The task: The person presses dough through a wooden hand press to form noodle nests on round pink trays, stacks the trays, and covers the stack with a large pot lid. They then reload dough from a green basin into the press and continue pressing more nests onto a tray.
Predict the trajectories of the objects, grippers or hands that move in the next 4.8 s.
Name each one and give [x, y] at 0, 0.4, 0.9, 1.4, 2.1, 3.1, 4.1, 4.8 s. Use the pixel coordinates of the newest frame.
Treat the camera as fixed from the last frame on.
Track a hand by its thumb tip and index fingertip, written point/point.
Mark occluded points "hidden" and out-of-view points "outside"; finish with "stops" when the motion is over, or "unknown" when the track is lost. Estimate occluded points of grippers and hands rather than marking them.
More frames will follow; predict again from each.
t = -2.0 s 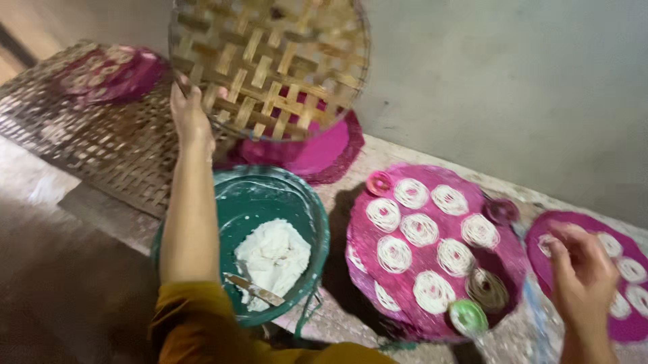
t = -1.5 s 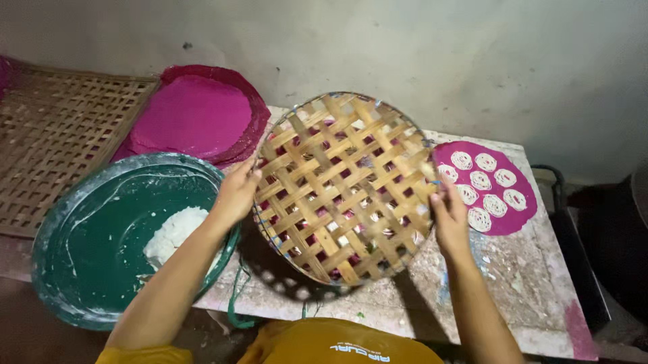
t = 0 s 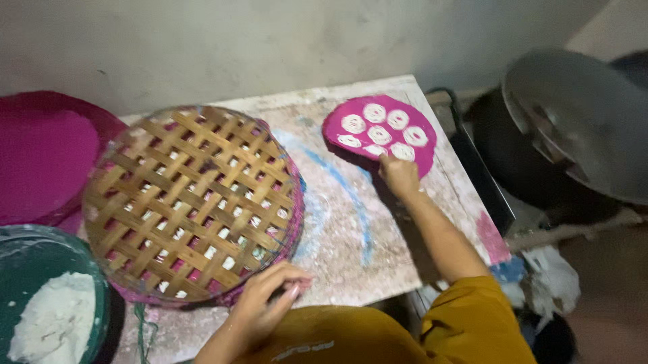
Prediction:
pink sheet with nine noodle nests: [381, 135] [405, 208] [413, 229] [407, 189] [201, 177] [195, 189] stops
left hand: [295, 290]/[307, 280] [354, 225]/[358, 219] [369, 185]/[363, 185] [331, 131]/[332, 129] [99, 214]/[94, 210] [159, 335]/[151, 337] outside outside
right hand: [380, 166]/[381, 162] [452, 255]/[453, 251] [463, 264]/[465, 263] [483, 166]/[485, 170] [288, 134]/[287, 131] [244, 125]/[239, 129] [304, 118]/[313, 114] [279, 94]/[270, 67]

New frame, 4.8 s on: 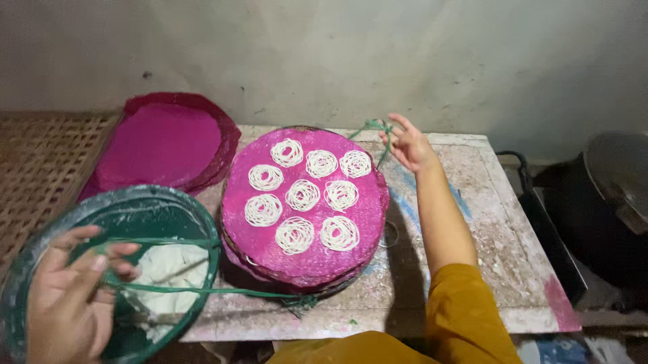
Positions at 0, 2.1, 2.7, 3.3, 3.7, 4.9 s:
pink sheet with nine noodle nests: [303, 202] outside outside [642, 212] [642, 212] hidden
stack of noodle trays with green carrying strings: [303, 222] outside [607, 222] [570, 233] [554, 229] hidden
left hand: [99, 261]/[98, 240] outside outside [511, 92]/[511, 82] unknown

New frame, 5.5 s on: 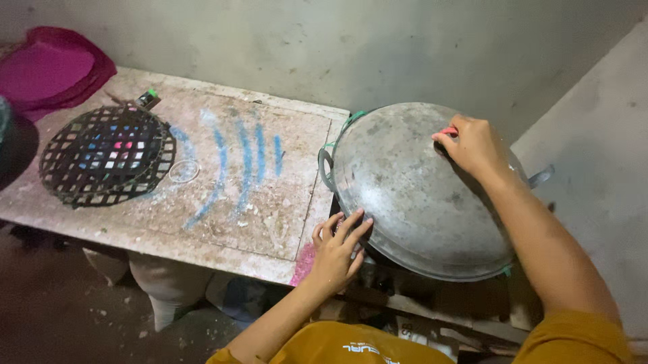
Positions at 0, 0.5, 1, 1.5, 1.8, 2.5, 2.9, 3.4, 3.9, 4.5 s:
large metal pot lid: [425, 190] [419, 178] hidden hidden hidden hidden hidden hidden hidden hidden
dark round woven basket: [107, 156] [107, 156] [107, 156] [107, 156] [107, 156] [114, 152] [91, 136] stops
round pink liner sheet: [43, 69] [43, 69] [43, 69] [43, 69] [43, 69] [43, 69] [43, 69] [33, 61] [60, 79] [35, 56]
pile of pink and dark red liner sheets: [52, 71] [52, 71] [52, 71] [52, 71] [52, 71] [52, 71] [52, 71] [37, 62] [55, 74] [48, 85]
left hand: [360, 253]/[370, 222] [357, 244]/[357, 209] [218, 308]/[216, 282] [115, 339]/[109, 317] [100, 312]/[94, 289] [95, 169]/[112, 171] [72, 218]/[88, 218] [45, 215]/[58, 218] [54, 208]/[65, 212] [51, 212]/[67, 213]
right hand: [434, 136]/[453, 133] [447, 132]/[464, 110] [277, 249]/[280, 238] [144, 242]/[147, 234] [159, 186]/[167, 186] [184, 138]/[184, 143] [123, 94]/[127, 99] [40, 65]/[57, 71] [93, 95]/[108, 62] [93, 60]/[73, 52]

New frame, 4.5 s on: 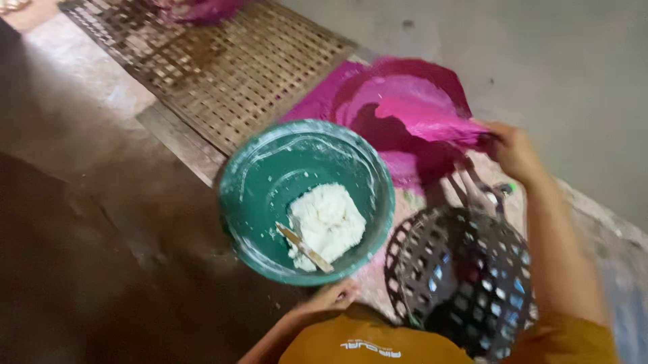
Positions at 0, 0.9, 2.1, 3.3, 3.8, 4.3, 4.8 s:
dark round woven basket: [461, 278] [468, 295] [478, 298] [492, 308] [492, 308] [481, 302] [484, 297]
round pink liner sheet: [430, 121] [484, 307] [517, 320] [517, 320] [517, 320] [499, 311] [497, 304]
wooden hand noodle press: [482, 195] [482, 195] [608, 324] [482, 293] [496, 292] [503, 285] [487, 267]
left hand: [356, 291]/[360, 288] [418, 271]/[419, 239] [425, 286]/[409, 257] [421, 214]/[436, 234] [435, 219]/[457, 239] [428, 278]/[430, 265] [414, 195]/[439, 214]
right hand: [489, 144]/[469, 125] [497, 265]/[507, 248] outside [503, 324]/[498, 336] [519, 321]/[518, 338] [519, 315]/[511, 324] [510, 289]/[501, 303]

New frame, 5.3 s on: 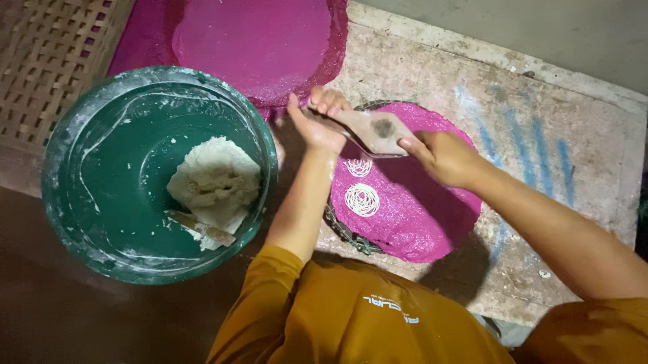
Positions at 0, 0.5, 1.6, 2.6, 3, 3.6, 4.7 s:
wooden hand noodle press: [375, 131] [382, 125] [380, 111] [168, 196] [103, 182] [107, 217] [159, 178]
flat wooden-handled dough knife: [200, 227] [200, 227] [200, 227] [200, 227] [200, 227] hidden [148, 175]
lump of white dough: [216, 187] [216, 187] [216, 187] [216, 187] [216, 187] [227, 163] [177, 197]
left hand: [289, 92]/[312, 108] [297, 87]/[320, 98] [337, 167]/[329, 129] [145, 227]/[172, 212] [137, 185]/[118, 172] [131, 197]/[105, 189] [184, 180]/[157, 149]
right hand: [401, 143]/[409, 153] [408, 136]/[419, 149] [402, 152]/[401, 141] [245, 137]/[231, 131] [211, 191]/[204, 172] [200, 187]/[203, 183] [185, 180]/[174, 170]

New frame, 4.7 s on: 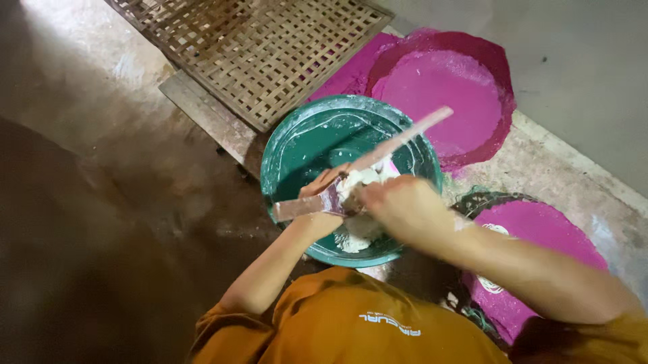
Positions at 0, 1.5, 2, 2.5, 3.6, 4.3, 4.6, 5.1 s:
dark round woven basket: [521, 268] [521, 268] [521, 268] [521, 268] [521, 268] [498, 284] [503, 286] [582, 303]
round pink liner sheet: [537, 268] [537, 268] [537, 268] [537, 268] [537, 268] [509, 281] [510, 280] [583, 295]
wooden hand noodle press: [339, 194] [316, 162] [332, 161] [333, 169] [613, 344] outside outside [542, 340]
flat wooden-handled dough knife: [370, 194] [380, 164] [364, 168] [371, 207] stops
lump of white dough: [364, 217] [365, 198] [365, 206] [367, 219] stops
left hand: [355, 205]/[352, 173] [333, 169]/[321, 139] [338, 163]/[326, 138] [340, 199]/[343, 187] [527, 283]/[549, 242] [446, 257]/[439, 243] [452, 281]/[445, 253] [501, 223]/[556, 235]
right hand: [379, 208]/[373, 197] [407, 191]/[395, 171] [385, 191]/[380, 169] [403, 197]/[397, 155] outside/[559, 361] outside outside outside

